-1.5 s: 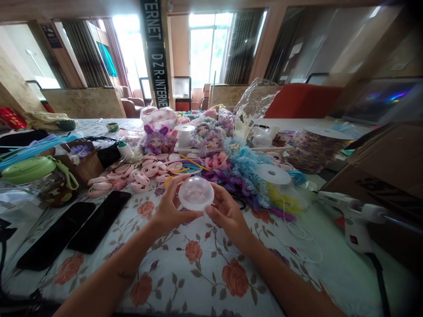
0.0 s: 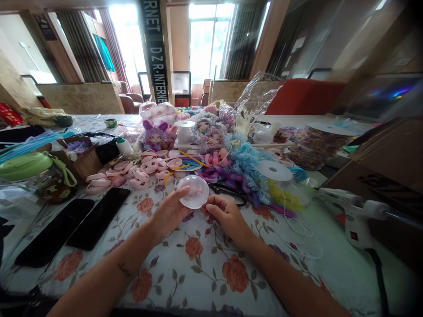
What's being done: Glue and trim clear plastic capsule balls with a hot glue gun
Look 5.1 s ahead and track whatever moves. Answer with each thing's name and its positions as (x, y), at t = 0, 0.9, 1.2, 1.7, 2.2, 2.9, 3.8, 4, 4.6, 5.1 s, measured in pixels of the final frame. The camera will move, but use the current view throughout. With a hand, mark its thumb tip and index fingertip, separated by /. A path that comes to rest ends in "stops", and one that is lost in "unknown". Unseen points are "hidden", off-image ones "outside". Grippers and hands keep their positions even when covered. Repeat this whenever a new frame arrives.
clear plastic capsule ball with white band: (194, 192) (184, 182) (184, 183) (183, 182) (179, 184) (178, 185) (179, 185) stops
white hot glue gun: (354, 217) (354, 217) (319, 227) (273, 242) (225, 232) (219, 228) (223, 229) (224, 229) (220, 230) (219, 231)
left hand: (189, 185)/(197, 178) (179, 176)/(184, 169) (178, 177)/(187, 172) (174, 173)/(182, 169) (178, 176)/(180, 174) (177, 175)/(178, 174) (179, 176)/(181, 174) stops

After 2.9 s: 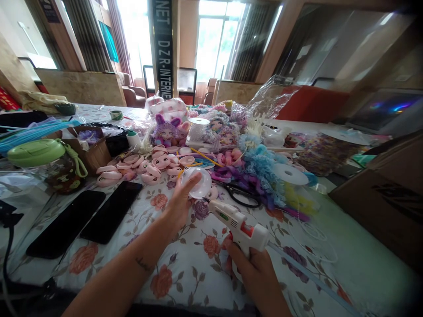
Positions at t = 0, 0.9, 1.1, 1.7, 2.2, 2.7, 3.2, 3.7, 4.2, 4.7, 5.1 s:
clear plastic capsule ball with white band: (197, 183) (199, 183) (198, 184) (199, 182) (201, 182) (202, 183) (203, 183) (205, 185) (207, 186) stops
left hand: (199, 172)/(195, 171) (202, 174)/(198, 172) (202, 174)/(199, 172) (200, 173)/(199, 172) (201, 174)/(201, 172) (202, 175)/(202, 173) (204, 177)/(204, 174) (207, 179)/(202, 172) (210, 182)/(204, 176) (213, 185)/(204, 178) (215, 186)/(204, 178)
right hand: (225, 237)/(225, 255) (227, 234)/(226, 253) (228, 234)/(226, 249) (227, 236)/(227, 259) (227, 238)/(229, 262) (226, 240)/(227, 264) (226, 240)/(226, 266) (222, 243)/(227, 270) stops

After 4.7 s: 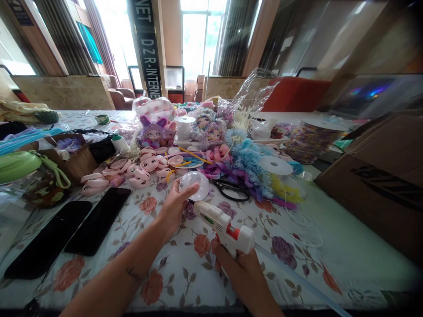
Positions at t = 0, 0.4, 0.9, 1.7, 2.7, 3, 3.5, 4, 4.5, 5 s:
clear plastic capsule ball with white band: (194, 186) (195, 187) (194, 186) (193, 184) (203, 191) (207, 194) (201, 199) stops
white hot glue gun: (225, 232) (226, 232) (225, 235) (357, 201) (359, 206) stops
left hand: (198, 183)/(190, 177) (200, 184)/(191, 177) (196, 183)/(190, 176) (185, 174)/(189, 168) (188, 176)/(205, 181) (192, 180)/(192, 174) (199, 186)/(201, 181) (197, 185)/(200, 180) (188, 179)/(196, 185) (204, 189)/(205, 181)
right hand: (212, 240)/(216, 263) (211, 243)/(217, 264) (211, 243)/(215, 259) (338, 204)/(342, 217) (197, 205)/(204, 175) (197, 207)/(208, 180) (193, 210)/(205, 185) (192, 212)/(205, 186) stops

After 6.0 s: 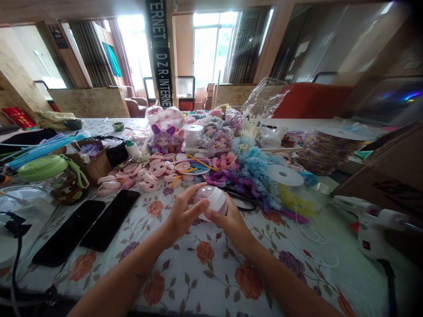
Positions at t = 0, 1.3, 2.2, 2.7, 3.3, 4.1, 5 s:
clear plastic capsule ball with white band: (211, 203) (211, 202) (212, 203) (207, 206) (211, 208) (208, 211) (209, 211)
left hand: (209, 198)/(208, 184) (196, 193)/(204, 185) (199, 198)/(203, 184) (211, 206)/(208, 187) (210, 210)/(212, 190) (210, 204)/(212, 193) (209, 203)/(214, 195)
right hand: (203, 206)/(208, 193) (217, 198)/(201, 197) (220, 195)/(201, 198) (210, 206)/(200, 192) (212, 212)/(203, 190) (209, 213)/(201, 193) (197, 224)/(205, 195)

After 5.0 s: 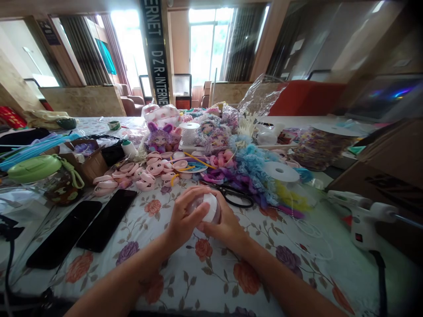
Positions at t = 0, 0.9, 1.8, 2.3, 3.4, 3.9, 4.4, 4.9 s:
clear plastic capsule ball with white band: (207, 209) (204, 203) (227, 194) (224, 195) (224, 200) (226, 203) (228, 205) (228, 201)
left hand: (207, 200)/(212, 193) (201, 193)/(202, 183) (224, 186)/(224, 177) (211, 182)/(222, 176) (219, 183)/(226, 181) (224, 192)/(231, 186) (225, 191)/(232, 187) (234, 196)/(233, 184)
right hand: (196, 221)/(203, 192) (199, 210)/(206, 182) (237, 184)/(230, 182) (232, 183)/(229, 182) (236, 184)/(223, 182) (235, 186)/(222, 185) (238, 187)/(224, 188) (242, 183)/(222, 182)

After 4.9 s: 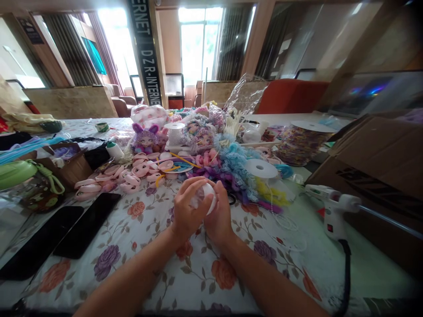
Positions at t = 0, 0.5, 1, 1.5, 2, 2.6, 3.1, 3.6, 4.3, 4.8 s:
left hand: (209, 194)/(209, 183) (203, 191)/(211, 185) (198, 186)/(204, 180) (199, 195)/(208, 184) (196, 185)/(207, 178) (198, 189)/(204, 185) (205, 194)/(208, 179) (198, 190)/(203, 184) (206, 198)/(210, 186) (202, 193)/(205, 181)
right hand: (218, 180)/(202, 181) (215, 181)/(205, 187) (211, 179)/(202, 177) (217, 186)/(204, 183) (215, 180)/(206, 185) (210, 188)/(203, 184) (215, 182)/(204, 176) (212, 188)/(205, 183) (216, 185)/(203, 183) (220, 185)/(209, 183)

